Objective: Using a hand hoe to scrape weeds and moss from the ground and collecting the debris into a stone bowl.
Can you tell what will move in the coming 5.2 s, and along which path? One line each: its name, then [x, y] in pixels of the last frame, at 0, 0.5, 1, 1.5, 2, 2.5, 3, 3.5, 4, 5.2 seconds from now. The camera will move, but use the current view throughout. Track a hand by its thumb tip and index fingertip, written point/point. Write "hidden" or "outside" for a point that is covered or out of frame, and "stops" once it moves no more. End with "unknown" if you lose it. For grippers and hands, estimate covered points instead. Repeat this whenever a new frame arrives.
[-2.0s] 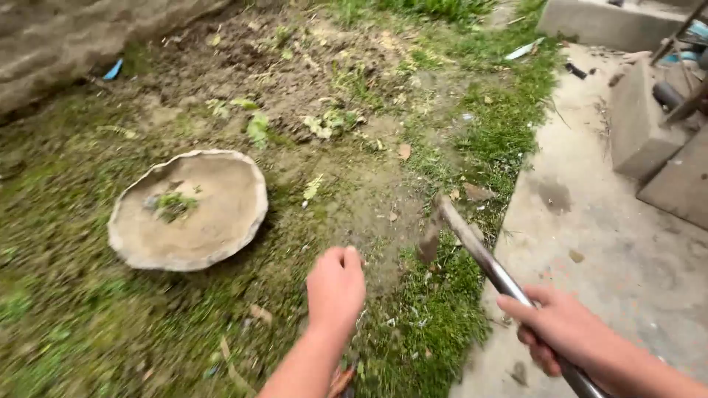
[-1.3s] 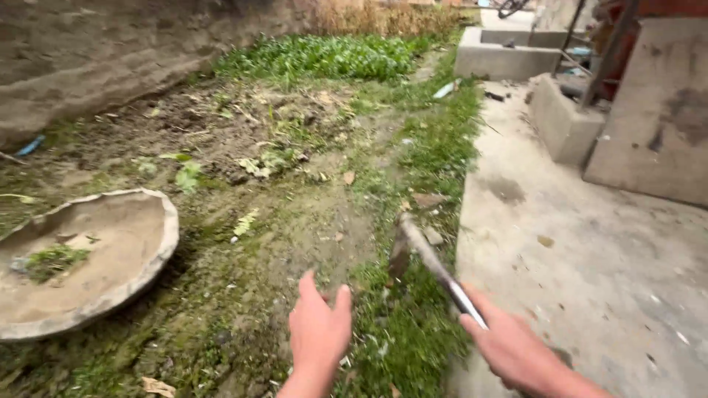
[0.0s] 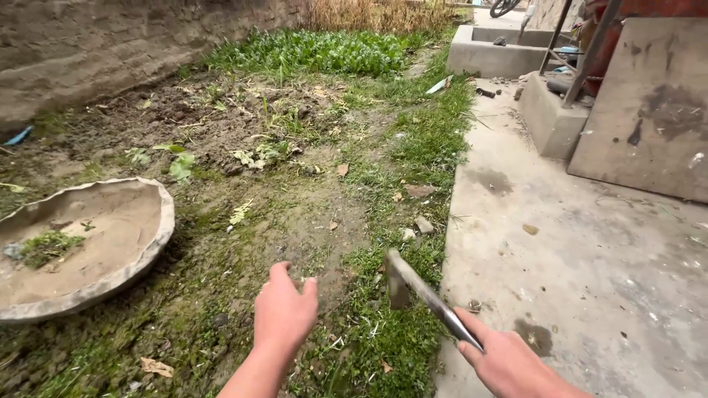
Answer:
hand hoe with metal handle: [445, 313] [435, 332] [435, 317] [443, 344] [443, 317] [467, 358] [434, 252] [456, 342] [451, 323] [457, 336]
bushy clump of green weeds: hidden hidden hidden hidden [417, 335] [409, 348] stops
left hand: [316, 282]/[290, 268] [313, 291]/[287, 276] [321, 274]/[294, 254] [307, 282]/[285, 262] [307, 266]/[282, 244] [303, 273]/[272, 250] [291, 269]/[260, 240] [311, 262]/[277, 234] [303, 268]/[269, 242] [308, 263]/[279, 233]
right hand: [461, 344]/[454, 309] [454, 363]/[445, 327] [452, 345]/[436, 302] [462, 370]/[448, 336] [464, 340]/[438, 302] [495, 386]/[464, 347] [445, 287]/[433, 244] [482, 365]/[457, 326] [470, 353]/[455, 312] [484, 368]/[461, 318]

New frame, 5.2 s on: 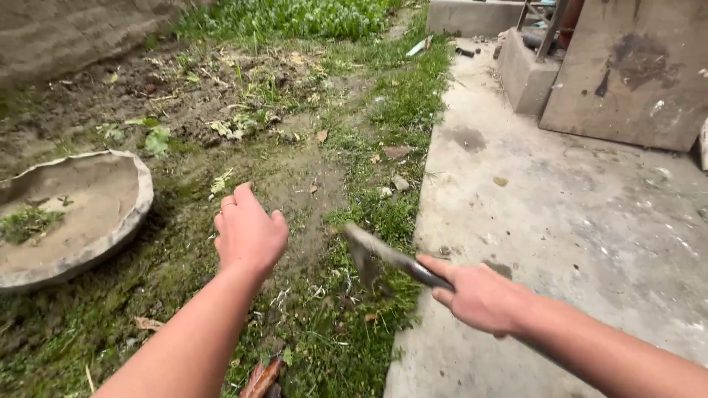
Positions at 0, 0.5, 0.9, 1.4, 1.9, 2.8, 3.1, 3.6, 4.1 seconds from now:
hand hoe with metal handle: [414, 269] [433, 266] [440, 279] [432, 217] [438, 286] [430, 252] [434, 254] [457, 226] [435, 227]
bushy clump of green weeds: [378, 301] [378, 301] [378, 301] [378, 301] [378, 301] [378, 301] [378, 301] [373, 270] [369, 283]
left hand: [275, 212]/[246, 187] [267, 223]/[241, 195] [279, 209]/[248, 182] [287, 228]/[264, 199] [285, 221]/[264, 194] [327, 267]/[313, 266] [365, 283]/[358, 266] [350, 262]/[351, 272] [359, 295]/[348, 270]
right hand: [434, 293]/[419, 254] [451, 287]/[432, 253] [454, 299]/[436, 260] [441, 247]/[440, 206] [454, 313]/[440, 273] [447, 273]/[426, 239] [451, 271]/[435, 240] [464, 243]/[454, 215] [441, 242]/[428, 213]

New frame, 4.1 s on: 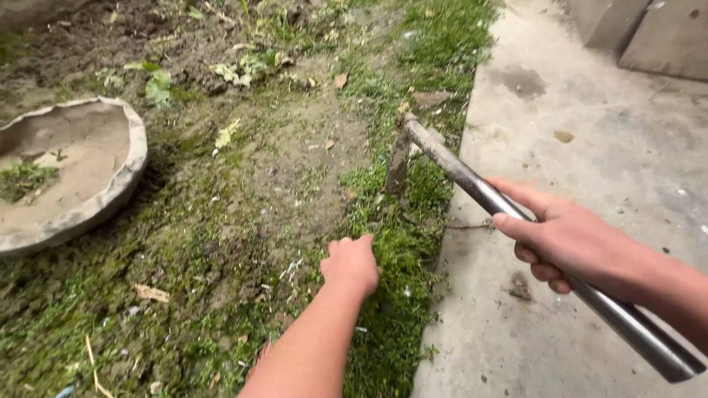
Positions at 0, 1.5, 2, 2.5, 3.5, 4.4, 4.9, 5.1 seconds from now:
hand hoe with metal handle: [489, 198] [409, 154] hidden hidden [476, 267] [444, 287] [449, 287] [452, 308]
bushy clump of green weeds: [395, 256] [226, 226] [34, 148] [74, 176] stops
left hand: [382, 271]/[371, 242] [170, 213]/[158, 205] outside outside [281, 203]/[275, 178] [247, 255]/[246, 225] [223, 236]/[191, 201] [200, 229]/[160, 194]
right hand: [498, 220]/[479, 178] [435, 188]/[421, 136] unknown

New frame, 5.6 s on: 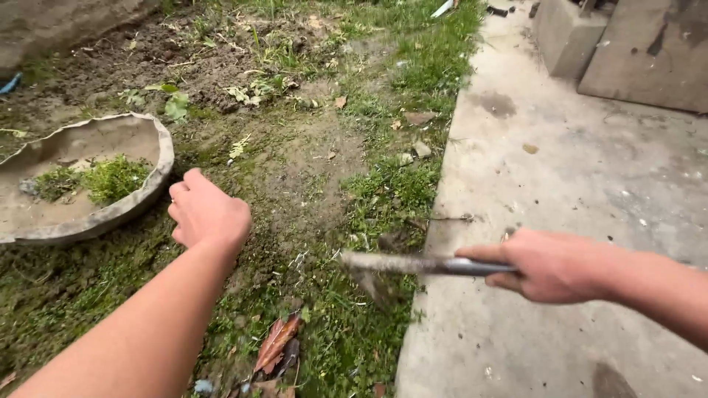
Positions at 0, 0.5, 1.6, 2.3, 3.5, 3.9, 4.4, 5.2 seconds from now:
hand hoe with metal handle: [442, 265] [442, 283] [450, 239] [426, 246] [423, 238] [433, 224] stops
left hand: [227, 209]/[196, 179] [217, 209]/[190, 177] [277, 246]/[257, 229] [221, 230]/[212, 214] [277, 268]/[285, 271] [396, 326]/[377, 301] [356, 297]/[364, 305] [369, 346]/[380, 354]
right hand: [487, 279]/[453, 255] [492, 299]/[462, 279] [485, 259]/[453, 235] [463, 267]/[430, 241] [452, 258]/[427, 237] [453, 245]/[435, 223] [451, 245]/[435, 225] [449, 249]/[431, 227]

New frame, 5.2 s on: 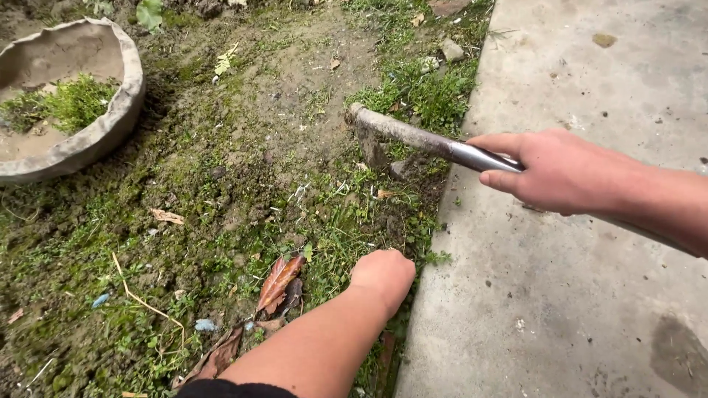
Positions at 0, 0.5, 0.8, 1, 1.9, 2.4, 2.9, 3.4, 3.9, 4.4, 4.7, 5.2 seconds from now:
hand hoe with metal handle: [458, 153] [460, 154] [459, 159] [465, 157] [490, 139] [485, 142] [483, 136] [489, 139] [484, 138] [487, 139] [490, 138] [482, 142]
small handful of weeds and moss: hidden hidden [367, 217] [358, 191] [430, 231] [427, 223] [395, 210] [423, 230] [355, 188] [429, 219] [436, 226] [339, 187]
left hand: [378, 286]/[390, 294] [379, 263]/[382, 270] [334, 208]/[337, 209] [321, 196]/[330, 198] [395, 257]/[415, 223] [406, 224]/[413, 232] [381, 222]/[383, 226] [403, 265]/[402, 259] [323, 202]/[339, 198] [402, 228]/[421, 227] [403, 231]/[417, 234] [323, 208]/[330, 203]
right hand: [479, 180]/[456, 152] [483, 182]/[460, 155] [485, 183]/[464, 155] [494, 185]/[473, 156] [514, 169]/[495, 138] [505, 170]/[490, 140] [503, 169]/[489, 135] [509, 164]/[493, 138] [508, 169]/[492, 136] [507, 166]/[493, 135] [511, 165]/[493, 134] [501, 168]/[490, 138]

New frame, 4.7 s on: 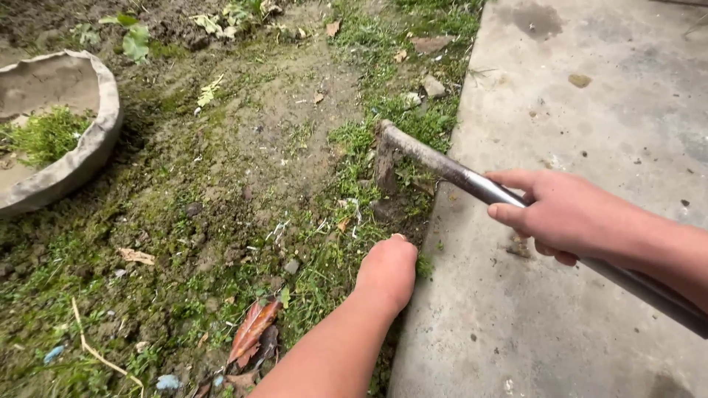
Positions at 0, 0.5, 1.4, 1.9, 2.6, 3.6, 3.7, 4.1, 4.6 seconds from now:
hand hoe with metal handle: [471, 182] [463, 186] [366, 231] [416, 191] [444, 184] [436, 185] [436, 185] [425, 191] [356, 270]
small handful of weeds and moss: [421, 265] [320, 227] [222, 253] [292, 228] hidden hidden hidden [277, 235] [172, 238]
left hand: [387, 271]/[402, 274] [302, 250]/[310, 243] [213, 273]/[218, 275] [282, 241]/[282, 232] [323, 245]/[339, 250] [318, 263]/[330, 266] [310, 258]/[324, 261] [238, 243]/[260, 241] [168, 253]/[161, 260]
right hand: [493, 212]/[474, 178] [482, 215]/[471, 182] [385, 257]/[362, 218] [434, 220]/[416, 184] [460, 207]/[449, 177] [454, 212]/[442, 181] [454, 214]/[443, 181] [443, 224]/[431, 186] [374, 287]/[355, 249]

